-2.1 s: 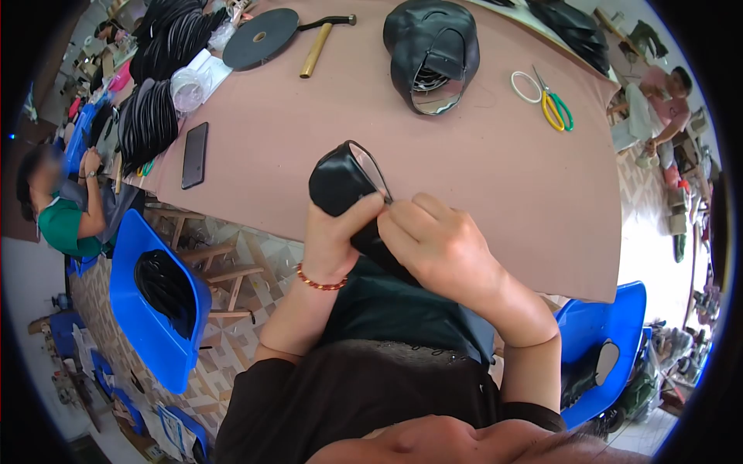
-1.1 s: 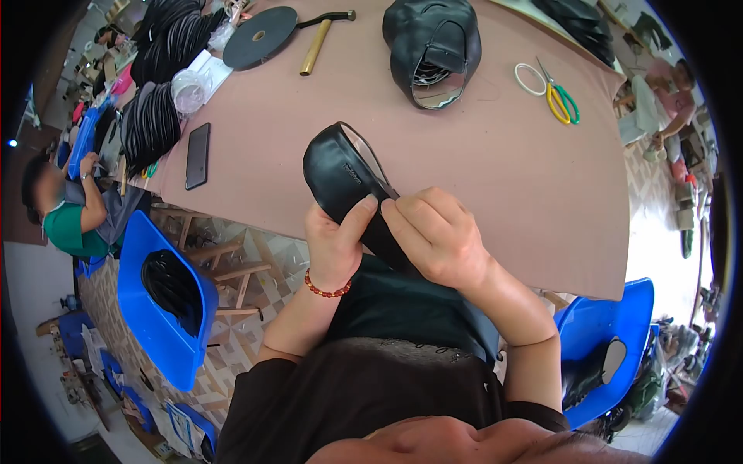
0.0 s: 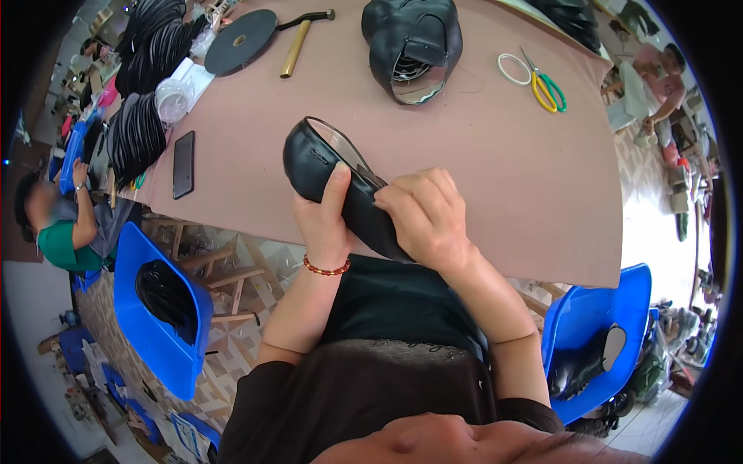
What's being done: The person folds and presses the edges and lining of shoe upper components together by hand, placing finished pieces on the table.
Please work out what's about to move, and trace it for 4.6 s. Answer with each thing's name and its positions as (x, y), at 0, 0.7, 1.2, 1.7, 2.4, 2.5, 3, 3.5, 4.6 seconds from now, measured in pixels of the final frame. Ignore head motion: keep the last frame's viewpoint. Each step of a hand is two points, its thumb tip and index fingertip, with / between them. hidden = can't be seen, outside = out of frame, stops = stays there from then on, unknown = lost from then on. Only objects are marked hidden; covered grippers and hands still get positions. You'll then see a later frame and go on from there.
black leather shoe upper: (347, 186) (339, 207) (364, 177) (399, 168) (415, 192) (417, 196) (561, 136) (554, 141) (554, 141)
black leather shoe upper: (413, 49) (413, 49) (413, 49) (413, 49) (413, 49) (413, 49) (413, 49) (386, 164) (458, 186)
left hand: (339, 164)/(334, 159) (326, 181)/(322, 172) (353, 188)/(357, 176) (452, 258)/(439, 184) (382, 197)/(393, 204) (381, 199)/(391, 207) (398, 211)/(402, 200) (322, 159)/(346, 167) (433, 219)/(429, 188)
right hand: (390, 204)/(387, 191) (396, 230)/(386, 214) (366, 222)/(383, 210) (411, 189)/(416, 181) (397, 286)/(421, 285) (406, 291)/(419, 286) (513, 136)/(525, 111) (388, 242)/(387, 223) (466, 229)/(473, 226)

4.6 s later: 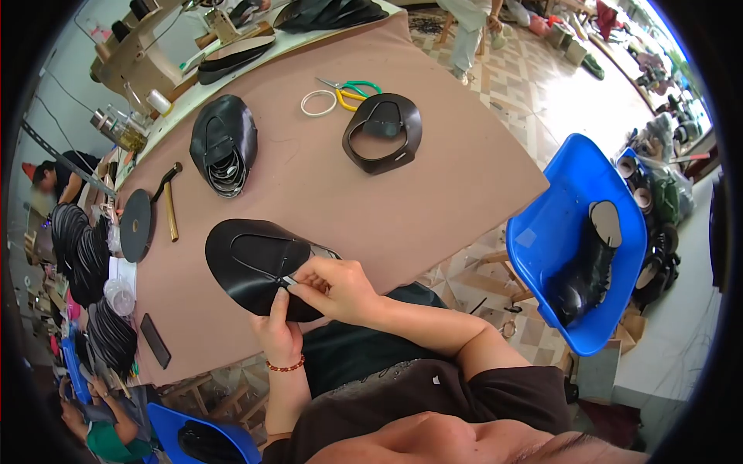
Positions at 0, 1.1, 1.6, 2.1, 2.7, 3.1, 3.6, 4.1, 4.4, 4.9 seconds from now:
black leather shoe upper: (265, 267) (264, 271) (281, 274) (281, 260) (294, 282) (302, 274) (273, 241) (239, 268) (240, 286) (254, 290)
white tape backing strip: hidden hidden hidden hidden hidden (367, 246) (529, 240) hidden hidden hidden
left hand: (282, 294)/(267, 274) (281, 307)/(275, 294) (312, 301)/(293, 280) (327, 301)/(299, 268) (341, 303)/(324, 285) (321, 304)/(310, 285) (285, 271)/(277, 256) (263, 292)/(248, 272) (266, 296)/(256, 284) (269, 296)/(272, 289)
right hand: (296, 288)/(301, 282) (329, 312)/(324, 306) (344, 309)/(340, 304) (364, 299)/(360, 294) (357, 305)/(355, 297) (375, 236)/(371, 237) (705, 221)/(715, 232) (292, 297)/(284, 286) (284, 296)/(280, 287) (297, 303)/(271, 292)

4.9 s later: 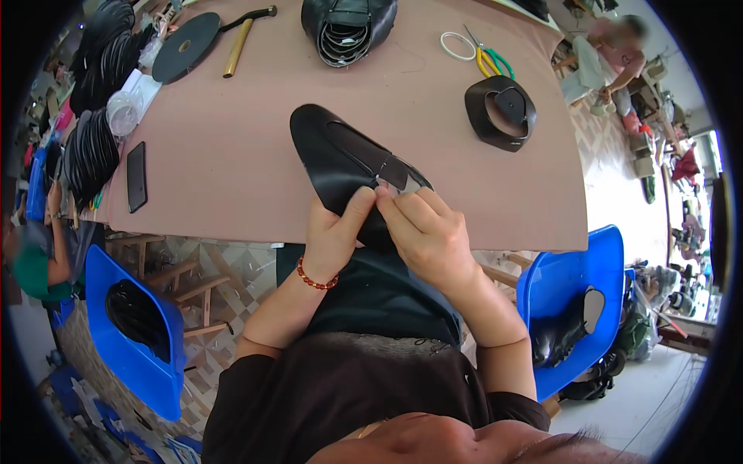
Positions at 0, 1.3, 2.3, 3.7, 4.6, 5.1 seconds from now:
black leather shoe upper: (351, 172) (362, 147) (352, 162) (368, 173) (362, 168) (363, 163)
left hand: (363, 188)/(369, 183) (369, 186)/(364, 169) (377, 203)/(372, 190) (370, 181)/(364, 160) (366, 210)/(363, 183) (353, 158)/(360, 129)
right hand: (395, 215)/(383, 186) (381, 224)/(378, 204) (394, 225)/(388, 211) (399, 262)/(386, 210) (404, 229)/(402, 216) (402, 208)/(387, 179)

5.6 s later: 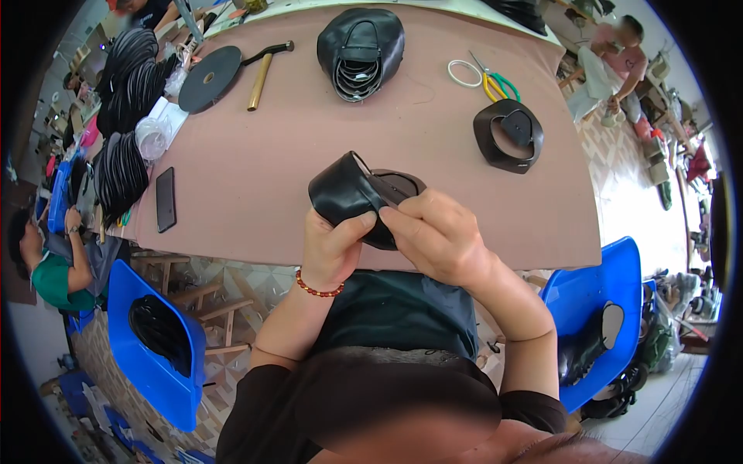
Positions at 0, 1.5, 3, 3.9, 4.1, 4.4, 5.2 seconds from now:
black leather shoe upper: (362, 197) (348, 208) (332, 206) (342, 208) (337, 209) (330, 211) (334, 215)
left hand: (369, 222)/(366, 187) (358, 208)/(358, 195) (342, 215)/(337, 194) (338, 205)/(332, 187) (346, 207)/(337, 191) (342, 208)/(332, 187) (331, 183)/(326, 179)
right hand: (401, 227)/(394, 213) (383, 258)/(373, 211) (367, 234)/(370, 210) (368, 226)/(371, 216) (375, 213)/(380, 206) (380, 226)/(366, 209) (361, 240)/(359, 202)

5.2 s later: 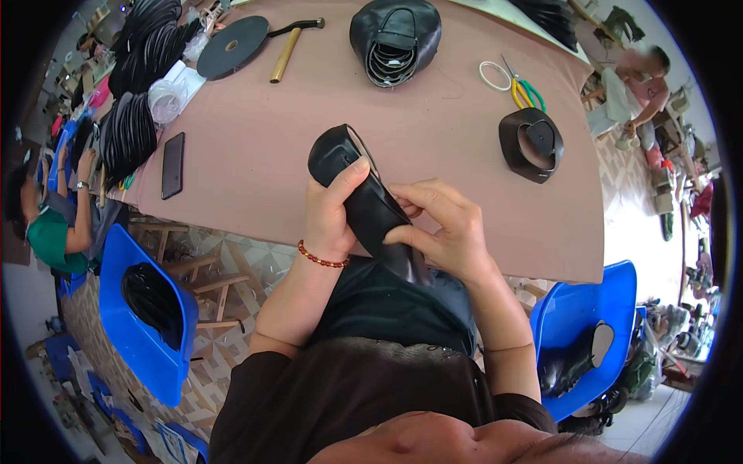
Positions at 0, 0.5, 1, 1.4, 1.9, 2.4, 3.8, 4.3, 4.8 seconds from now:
black leather shoe upper: (365, 200) (369, 195) (364, 189) (361, 196) (352, 195) (356, 186) (372, 176) (531, 150) (528, 144)
left hand: (365, 165)/(359, 160) (391, 195)/(391, 181) (390, 192)/(386, 178) (359, 168)/(360, 163) (350, 190)/(360, 186) (364, 181)/(356, 174) (327, 160)/(350, 161) (405, 229)/(408, 205) (394, 228)/(402, 211)
right hand: (390, 228)/(395, 189) (416, 208)/(416, 194) (411, 230)/(402, 207) (391, 211)/(397, 185) (391, 232)/(385, 216) (387, 231)/(376, 204) (398, 228)/(407, 207) (507, 197)/(513, 188) (419, 128)/(418, 105)

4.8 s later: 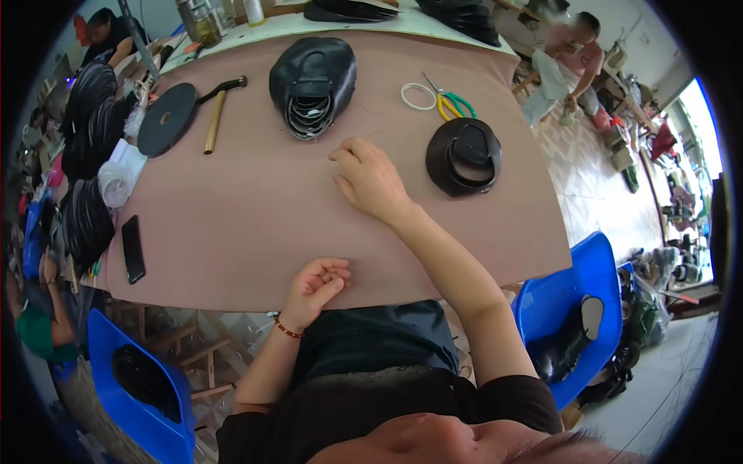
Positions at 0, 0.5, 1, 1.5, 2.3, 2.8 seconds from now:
black leather shoe upper: (312, 84) (333, 87) (333, 171) (333, 220) (314, 220) (330, 275)
left hand: (338, 282)/(343, 264) (332, 276)/(339, 261) (276, 209)/(301, 215) (300, 246)/(322, 240) (323, 262)/(328, 243) (325, 275)/(343, 251)
right hand: (342, 179)/(336, 158) (326, 147)/(329, 140) (332, 251)/(330, 245) (359, 295)/(357, 295) (399, 272)/(404, 271) (386, 247)/(381, 251)

